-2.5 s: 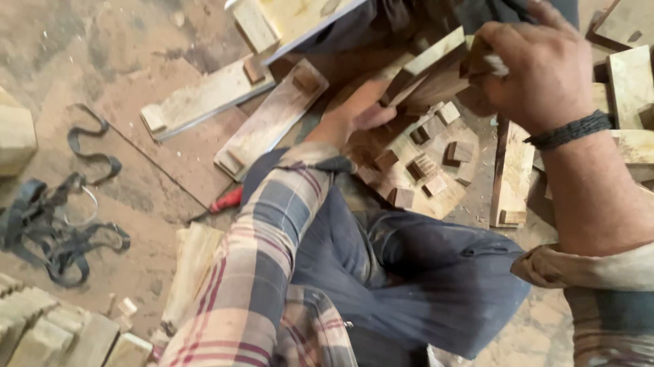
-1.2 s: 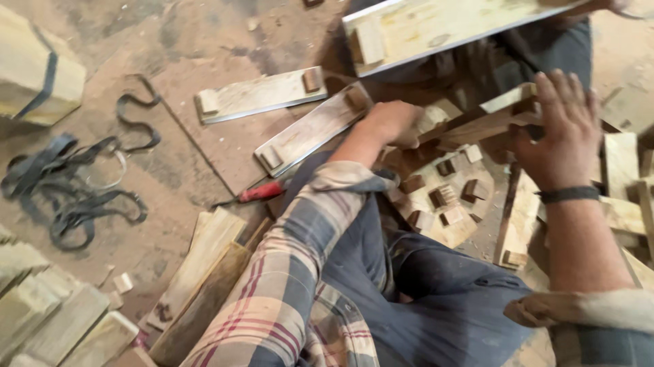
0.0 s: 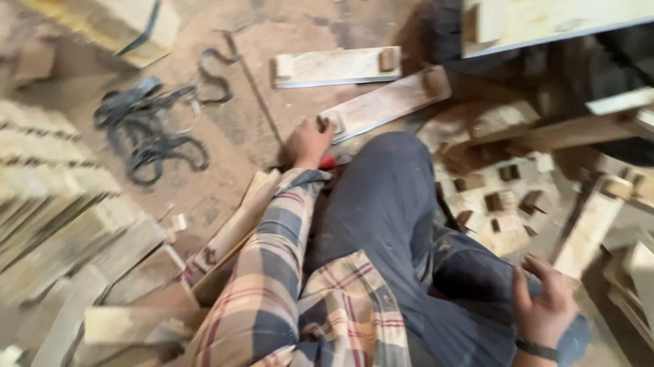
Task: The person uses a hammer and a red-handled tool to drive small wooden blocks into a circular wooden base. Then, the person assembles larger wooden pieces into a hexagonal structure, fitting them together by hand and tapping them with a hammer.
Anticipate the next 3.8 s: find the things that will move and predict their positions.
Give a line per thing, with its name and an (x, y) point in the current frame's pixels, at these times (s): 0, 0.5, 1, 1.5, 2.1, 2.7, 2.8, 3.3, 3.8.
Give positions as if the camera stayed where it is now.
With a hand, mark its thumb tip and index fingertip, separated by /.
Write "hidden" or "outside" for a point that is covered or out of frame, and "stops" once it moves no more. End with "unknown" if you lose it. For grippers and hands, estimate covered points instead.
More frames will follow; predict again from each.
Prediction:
wooden plank with end blocks: (384, 104) (344, 105) (378, 62) outside (575, 216) (590, 247) (595, 251) (593, 244) (587, 211)
plain stained wooden plank: (547, 126) (547, 126) (547, 126) (547, 126) (547, 126) (547, 126) (552, 133) (534, 123) (503, 138)
left hand: (335, 125)/(312, 125) (309, 98)/(285, 86) outside outside outside (532, 151)/(532, 96) (523, 161)/(526, 114) (524, 139)/(524, 122) (486, 139)/(511, 119)
right hand: (519, 268)/(528, 264) (524, 286)/(535, 277) (543, 285)/(557, 276) outside (628, 225)/(650, 221) (588, 289)/(632, 267) (594, 299)/(632, 270) (589, 285)/(634, 259) (565, 230)/(629, 215)

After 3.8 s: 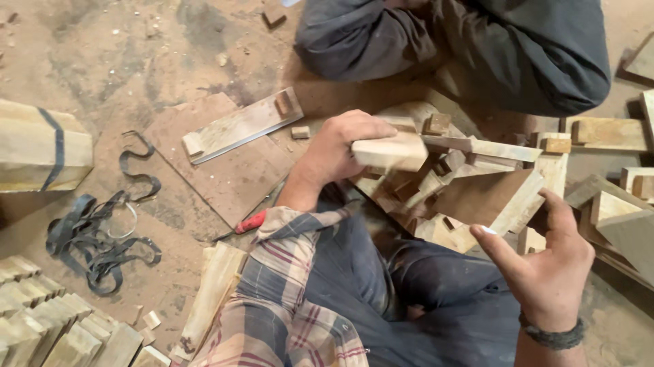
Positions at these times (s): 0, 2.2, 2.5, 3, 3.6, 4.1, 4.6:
wooden plank with end blocks: (488, 202) (501, 177) (515, 195) (514, 219) (515, 228) (515, 226) (501, 220)
plain stained wooden plank: (388, 153) (124, 276) stops
plain wooden plank: (209, 298) (209, 271) (117, 232) (402, 132) (452, 103) (457, 98) (446, 100)
left hand: (380, 154)/(391, 130) (217, 247)/(203, 234) (150, 233)/(124, 217) (402, 112)/(394, 90) (444, 97)/(441, 77) (446, 101)/(441, 81) (452, 94)/(457, 74)
right hand: (480, 225)/(536, 189) (555, 200)/(569, 182) (535, 217)/(567, 192) (516, 246)/(567, 219) (512, 260)/(567, 227) (509, 253)/(582, 216) (512, 258)/(543, 206)

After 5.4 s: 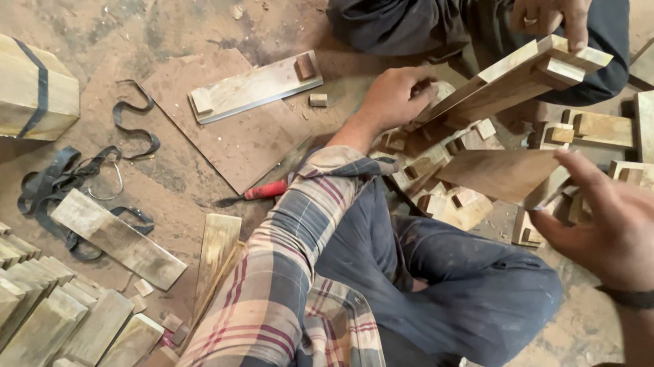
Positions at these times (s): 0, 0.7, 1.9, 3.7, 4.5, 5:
wooden plank with end blocks: (501, 176) (446, 151) (447, 127) (424, 153) stops
plain wooden plank: (480, 84) (496, 74) stops
plain wooden plank: (217, 255) (217, 255) (217, 255) (217, 253) (500, 286) (463, 188)
left hand: (433, 93)/(436, 77) (423, 98)/(427, 92) (430, 99)/(430, 90) (231, 210)/(210, 206) (502, 199)/(575, 145) (457, 136)/(485, 132)
right hand: (538, 210)/(563, 148) (501, 186)/(507, 131) (494, 160)/(502, 119) (544, 228)/(553, 224) (458, 234)/(469, 220) (438, 185)/(452, 170)

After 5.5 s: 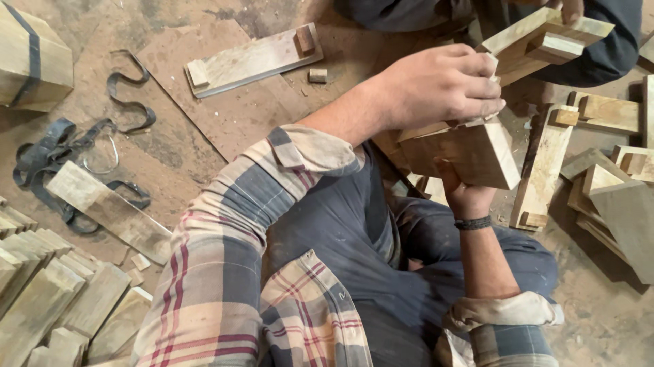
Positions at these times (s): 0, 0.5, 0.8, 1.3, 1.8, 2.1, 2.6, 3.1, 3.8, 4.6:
plain yellowish wooden plank: hidden hidden hidden (242, 241) (224, 224) (530, 359) (606, 155) (576, 105) (552, 99) (566, 90)
left hand: (471, 115)/(497, 107) (462, 117)/(488, 110) (469, 120)/(495, 114) (266, 195)/(238, 162) (224, 173)/(222, 181) (617, 340)/(559, 278) (393, 105)/(391, 94) (396, 116)/(393, 104) (396, 120)/(395, 107) unknown
right hand: (437, 161)/(455, 144) (433, 168)/(443, 157) (432, 161)/(444, 149) (482, 202)/(503, 186) (484, 236)/(498, 220) (400, 280)/(413, 248) (557, 170)/(569, 170) (539, 127)/(546, 122) (514, 123)/(521, 121) (585, 142)/(619, 126)

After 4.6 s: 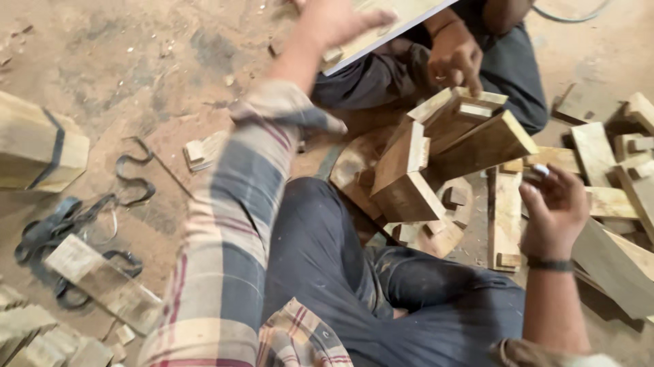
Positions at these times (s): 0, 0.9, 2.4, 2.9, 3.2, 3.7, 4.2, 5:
wooden plank with end blocks: hidden outside (493, 187) (497, 186) (499, 186) stops
plain brown wooden plank: hidden hidden hidden (245, 299) (252, 292) (240, 297) (225, 261) (502, 250)
right hand: (523, 186)/(546, 171) (507, 340)/(541, 303) (458, 199)/(470, 201) unknown

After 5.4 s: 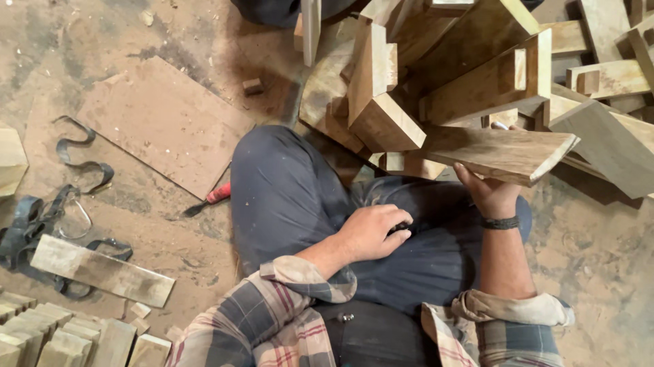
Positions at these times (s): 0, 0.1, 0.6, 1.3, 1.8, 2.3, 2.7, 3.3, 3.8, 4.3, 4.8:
plain brown wooden plank: (496, 152) (486, 148) (485, 130) (484, 119) (483, 132) stops
wooden plank with end blocks: (309, 31) (309, 31) (309, 31) (309, 31) (309, 31) (323, 12) (276, 7) outside (466, 214) (432, 173) (420, 179)
left hand: (407, 234)/(407, 223) (406, 235)/(406, 224) (430, 182)/(417, 148) (432, 146)/(428, 131) (411, 177)/(403, 172) outside outside (459, 261)/(475, 257) (406, 110)/(433, 107) (402, 128)/(406, 131) (400, 157)/(421, 117)
right hand: (456, 167)/(502, 133) (450, 162)/(484, 134) (440, 146)/(451, 140) (441, 148)/(464, 129) (457, 167)/(507, 133) (517, 229)/(537, 216) (518, 214)/(532, 204) (536, 285)/(553, 251) (500, 217)/(504, 184) (472, 177)/(460, 150) (474, 170)/(453, 150)

